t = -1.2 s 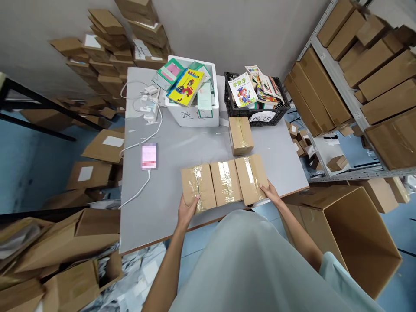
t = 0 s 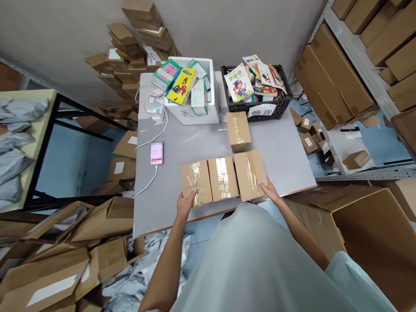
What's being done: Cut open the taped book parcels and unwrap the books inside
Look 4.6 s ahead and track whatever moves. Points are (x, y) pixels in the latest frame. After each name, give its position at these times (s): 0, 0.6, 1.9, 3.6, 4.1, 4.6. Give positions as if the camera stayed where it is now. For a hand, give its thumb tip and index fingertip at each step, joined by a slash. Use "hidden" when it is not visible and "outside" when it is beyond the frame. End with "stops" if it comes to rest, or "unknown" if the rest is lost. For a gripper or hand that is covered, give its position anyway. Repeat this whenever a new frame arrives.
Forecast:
larger taped cardboard parcel: (250, 174) (255, 175) (274, 145) (283, 136) stops
small taped cardboard parcel: (196, 183) (196, 182) (204, 182) (189, 140) (204, 140) (210, 138)
small taped cardboard parcel: (223, 178) (223, 178) (223, 178) (218, 137) (227, 140) (244, 132)
small taped cardboard parcel: (239, 131) (239, 131) (239, 131) (241, 132) (247, 138) (261, 132)
left hand: (196, 189)/(190, 190) (197, 188)/(190, 189) (279, 157)/(277, 148) (197, 151)/(192, 144) (202, 153)/(196, 147) unknown
right hand: (258, 181)/(258, 174) (268, 182)/(270, 173) (283, 153)/(285, 146) (231, 145)/(239, 140) (244, 148)/(256, 142) (259, 141)/(268, 137)

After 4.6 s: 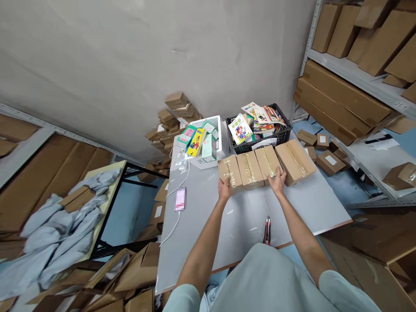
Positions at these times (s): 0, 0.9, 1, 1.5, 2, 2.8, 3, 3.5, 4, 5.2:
small taped cardboard parcel: (219, 181) (228, 175) (228, 175) (227, 176) stops
small taped cardboard parcel: (269, 163) (267, 166) (267, 166) (267, 166) (267, 166) (271, 168) (281, 182) (242, 234) (234, 227) (237, 213)
right hand: (267, 174)/(277, 167) (287, 173)/(300, 160) (285, 173)/(299, 161) (284, 173)/(304, 160) (284, 174)/(301, 161) (263, 177)/(278, 167) (276, 201)/(291, 188) (258, 256)/(254, 231) (253, 237)/(242, 218) (243, 211)/(249, 194)

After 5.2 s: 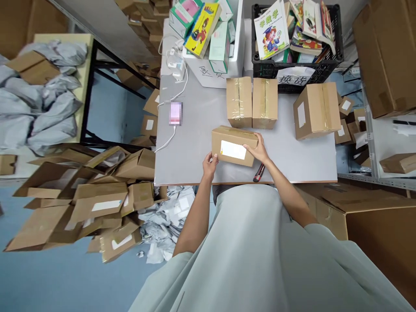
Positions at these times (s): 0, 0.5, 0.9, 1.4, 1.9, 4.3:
small taped cardboard parcel: (235, 146) (235, 145) (235, 147) (228, 150) (227, 156) (232, 160)
left hand: (217, 154)/(214, 151) (216, 153)/(215, 150) (216, 154)/(215, 152) (213, 160)/(212, 159) (209, 166)/(209, 164) (212, 165)/(213, 160)
right hand: (244, 145)/(253, 132) (244, 149)/(260, 133) (243, 152)/(259, 136) (236, 165)/(246, 147) unknown

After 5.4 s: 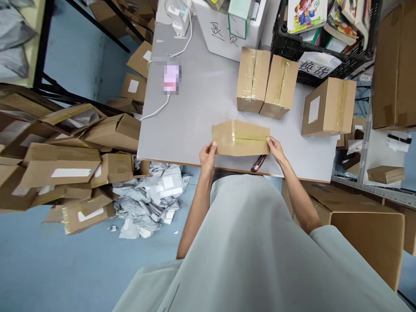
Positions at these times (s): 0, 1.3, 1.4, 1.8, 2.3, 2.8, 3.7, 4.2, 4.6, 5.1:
small taped cardboard parcel: (253, 80) (253, 80) (253, 80) (253, 80) (260, 85) (281, 88) stops
small taped cardboard parcel: (280, 87) (280, 87) (280, 87) (280, 87) (286, 91) (307, 95) stops
small taped cardboard parcel: (240, 139) (244, 133) (240, 135) (234, 139) (234, 139) (234, 139) (222, 142) (227, 142) (231, 142) (235, 142)
red and black utility knife: (259, 162) (259, 162) (259, 162) (259, 162) (259, 162) (259, 162) (259, 162) (260, 160) (264, 156) (261, 139)
left hand: (216, 143)/(217, 142) (227, 153)/(226, 146) (223, 153)/(224, 149) (208, 117)/(207, 111) (255, 102)/(250, 102) (278, 103)/(273, 100) (210, 148)/(208, 137) unknown
right hand: (265, 137)/(261, 137) (269, 139)/(262, 145) (259, 143)/(259, 149) (269, 125)/(271, 127) (285, 110)/(289, 109) (306, 113)/(314, 111) (246, 145)/(244, 143) (261, 155)/(263, 163) (263, 154)/(265, 159) (260, 141)/(260, 139)

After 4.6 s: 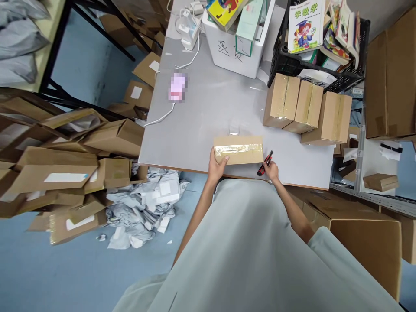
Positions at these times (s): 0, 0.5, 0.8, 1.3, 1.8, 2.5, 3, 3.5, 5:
small taped cardboard parcel: (234, 149) (238, 149) (237, 149) (237, 148) (237, 149) (238, 150) (243, 148) (269, 143) (265, 146)
red and black utility knife: (265, 163) (265, 147) (243, 153) (232, 151) (227, 151) (265, 149) (291, 168) (294, 171) (251, 156)
right hand: (264, 161)/(265, 166) (263, 149)/(262, 147) (241, 156)/(242, 155) (230, 152)/(234, 149) (233, 149)/(231, 150) (265, 150)/(266, 149) (292, 170)/(293, 169) (296, 173)/(292, 170) (257, 166)/(256, 153)

